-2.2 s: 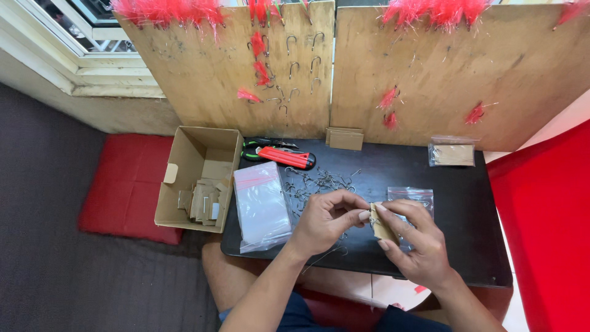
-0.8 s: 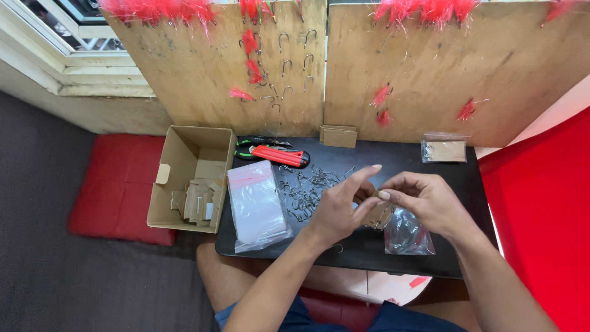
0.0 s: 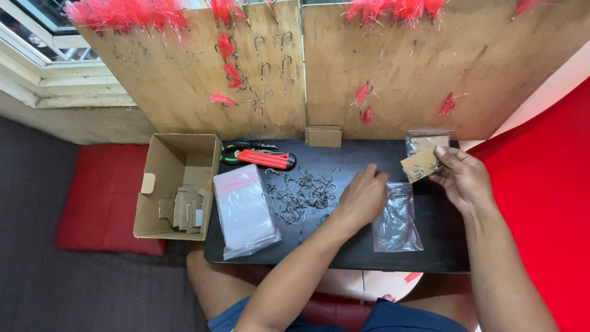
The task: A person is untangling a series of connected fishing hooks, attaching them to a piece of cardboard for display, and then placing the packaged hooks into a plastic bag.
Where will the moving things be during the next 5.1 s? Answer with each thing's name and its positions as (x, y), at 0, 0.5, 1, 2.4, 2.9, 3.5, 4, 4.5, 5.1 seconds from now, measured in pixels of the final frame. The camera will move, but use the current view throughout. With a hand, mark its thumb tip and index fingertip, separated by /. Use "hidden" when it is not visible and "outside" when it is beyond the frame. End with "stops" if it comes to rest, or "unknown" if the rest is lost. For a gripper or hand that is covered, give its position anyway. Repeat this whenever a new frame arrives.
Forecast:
small cardboard card with fishing hooks: (420, 165) (418, 179) (386, 206) (366, 179) (358, 193) (353, 200) (353, 202) (351, 211) (344, 220)
clear zip bag with red seal line: (396, 218) (399, 218) (374, 209) (345, 229) (344, 226) (347, 227) (346, 222) (342, 224) (337, 226)
left hand: (386, 192)/(386, 179) (383, 189)/(390, 182) (364, 185)/(354, 146) (332, 230)/(383, 223) (333, 215)/(376, 227) (349, 196)/(381, 208) (340, 179)/(377, 193) (341, 187)/(370, 176) (353, 185)/(370, 172)
right hand: (439, 150)/(437, 151) (435, 164)/(432, 165) (401, 188)/(399, 181) (367, 160)/(365, 151) (352, 177)/(351, 170) (347, 183)/(346, 178) (347, 180)/(345, 176) (351, 189)/(342, 188) (351, 196)/(344, 199)

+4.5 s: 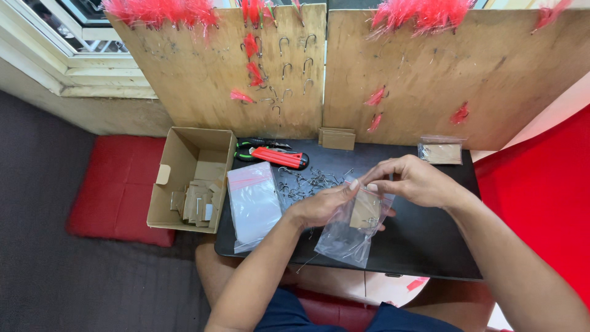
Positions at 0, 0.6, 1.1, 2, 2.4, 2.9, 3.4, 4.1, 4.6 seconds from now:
small cardboard card with fishing hooks: (365, 211) (357, 219) (354, 214) (362, 183) (357, 198) (355, 198) stops
clear zip bag with red seal line: (354, 224) (348, 226) (348, 220) (360, 188) (361, 199) (360, 199) (358, 200) (360, 199) (363, 200)
left hand: (357, 187)/(385, 179) (369, 186)/(385, 174) (366, 184)/(377, 164) (288, 165)/(339, 151) (342, 192)/(351, 172) (352, 197)/(355, 179) (353, 194)/(359, 176) (356, 195)/(362, 177) (356, 195)/(364, 179)
right hand: (367, 189)/(358, 188) (366, 197)/(358, 199) (371, 196)/(351, 185) (391, 174)/(385, 161) (383, 184)/(376, 175) (382, 190)/(379, 175) (377, 198)/(367, 186) (382, 192)/(385, 178) (363, 194)/(367, 188)

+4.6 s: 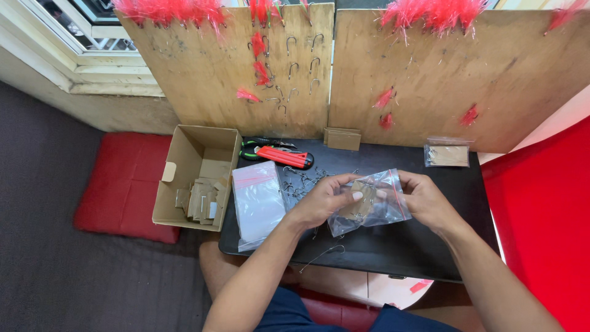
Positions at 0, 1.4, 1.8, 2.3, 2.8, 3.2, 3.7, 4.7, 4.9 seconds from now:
small cardboard card with fishing hooks: (357, 200) (357, 214) (356, 214) (353, 218) (347, 198) (353, 193) (357, 198) stops
clear zip bag with red seal line: (369, 201) (373, 206) (373, 205) (371, 207) (365, 176) (363, 168) stops
left hand: (362, 196)/(370, 180) (373, 195)/(379, 187) (372, 193)/(377, 186) (375, 193)/(380, 188) (355, 168)/(357, 157) (342, 176)/(341, 162) (348, 188)/(346, 181) (355, 184)/(352, 180) (354, 181)/(352, 178)
right hand: (369, 195)/(373, 190) (376, 197)/(380, 200) (374, 201)/(378, 196) (371, 201)/(380, 196) (413, 171)/(395, 172) (374, 191)/(372, 182) (362, 187)/(361, 179) stops

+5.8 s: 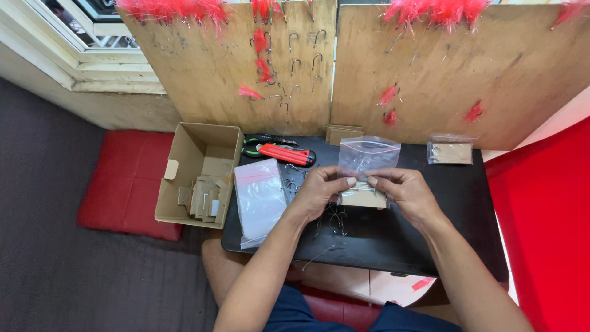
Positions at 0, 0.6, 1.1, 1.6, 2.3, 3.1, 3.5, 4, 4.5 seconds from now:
small cardboard card with fishing hooks: (362, 196) (363, 192) (367, 185) (366, 188) (366, 199) (361, 192) (363, 193) (365, 196) (367, 196)
clear zip bag with red seal line: (366, 172) (363, 169) (368, 166) (368, 176) (367, 190) (361, 190) (363, 193) stops
left hand: (358, 180)/(357, 174) (356, 181)/(356, 174) (357, 191)/(357, 176) (361, 185)/(360, 176) (353, 189)/(358, 178) (357, 193)/(353, 186) (357, 196)/(356, 187) (352, 193)/(357, 182) (362, 205)/(358, 175)
right hand: (368, 181)/(365, 172) (367, 206)/(364, 175) (370, 194)/(367, 186) (373, 189)/(372, 188) (374, 189)/(368, 179) (379, 187)/(361, 187) (370, 200)/(367, 188) (375, 201)/(368, 191) (376, 196)/(370, 182)

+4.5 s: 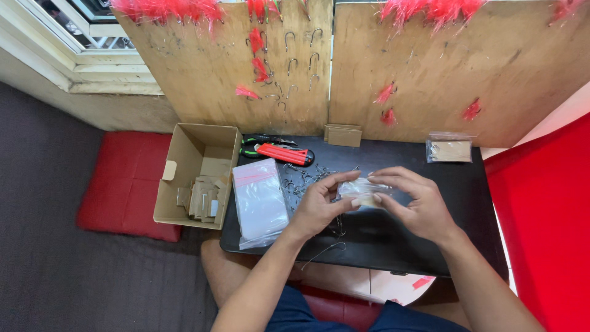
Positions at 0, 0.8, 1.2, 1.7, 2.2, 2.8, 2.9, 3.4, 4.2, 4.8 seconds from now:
clear zip bag with red seal line: (365, 192) (365, 195) (367, 194) (363, 192) (362, 193) (358, 194) (358, 194) (358, 195) (356, 195) (350, 190)
left hand: (361, 204)/(357, 174) (360, 190)/(360, 179) (361, 188)/(362, 179) (353, 185)/(353, 177) (352, 186)/(352, 179) (349, 188)/(349, 180) (348, 189)/(349, 181) stops
right hand: (374, 195)/(368, 181) (370, 191)/(370, 188) (371, 188)/(372, 188) (375, 186)/(375, 182) (374, 186)/(375, 181) (378, 186)/(377, 181) (374, 190)/(381, 167) (364, 188)/(364, 190) (358, 187)/(360, 188) (352, 189)/(355, 184)

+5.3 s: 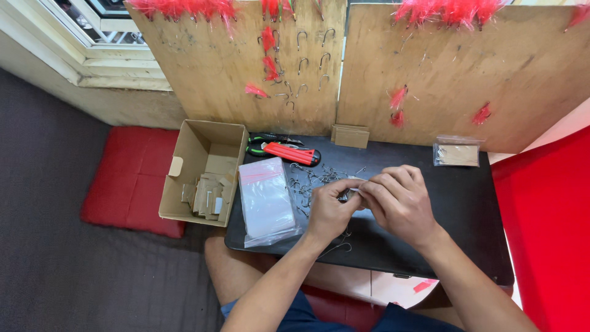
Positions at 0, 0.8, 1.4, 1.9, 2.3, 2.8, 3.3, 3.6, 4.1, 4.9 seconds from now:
small cardboard card with fishing hooks: (360, 197) (362, 200) (365, 202) (368, 200) (374, 203) (372, 202) (368, 195) (367, 190) (366, 195) (364, 190)
clear zip bag with red seal line: (357, 189) (352, 190) (363, 197) (367, 197) (374, 199) (371, 198) (368, 192) (367, 190) (366, 195) (364, 190)
left hand: (363, 192)/(369, 186) (363, 192)/(367, 194) (358, 189)/(365, 185) (351, 188)/(359, 183) (358, 190)/(364, 185) (357, 190)/(363, 186) (351, 182)/(358, 180) (355, 190)/(359, 180) (356, 193)/(354, 191) (350, 185)/(349, 182)
right hand: (363, 190)/(360, 186) (358, 186)/(357, 187) (366, 191)/(368, 188) (390, 188)/(393, 188) (384, 196)/(386, 187) (380, 190)/(382, 187) (375, 213)/(379, 176) (373, 200)/(374, 183) (378, 198)/(377, 186) (379, 189)/(379, 179)

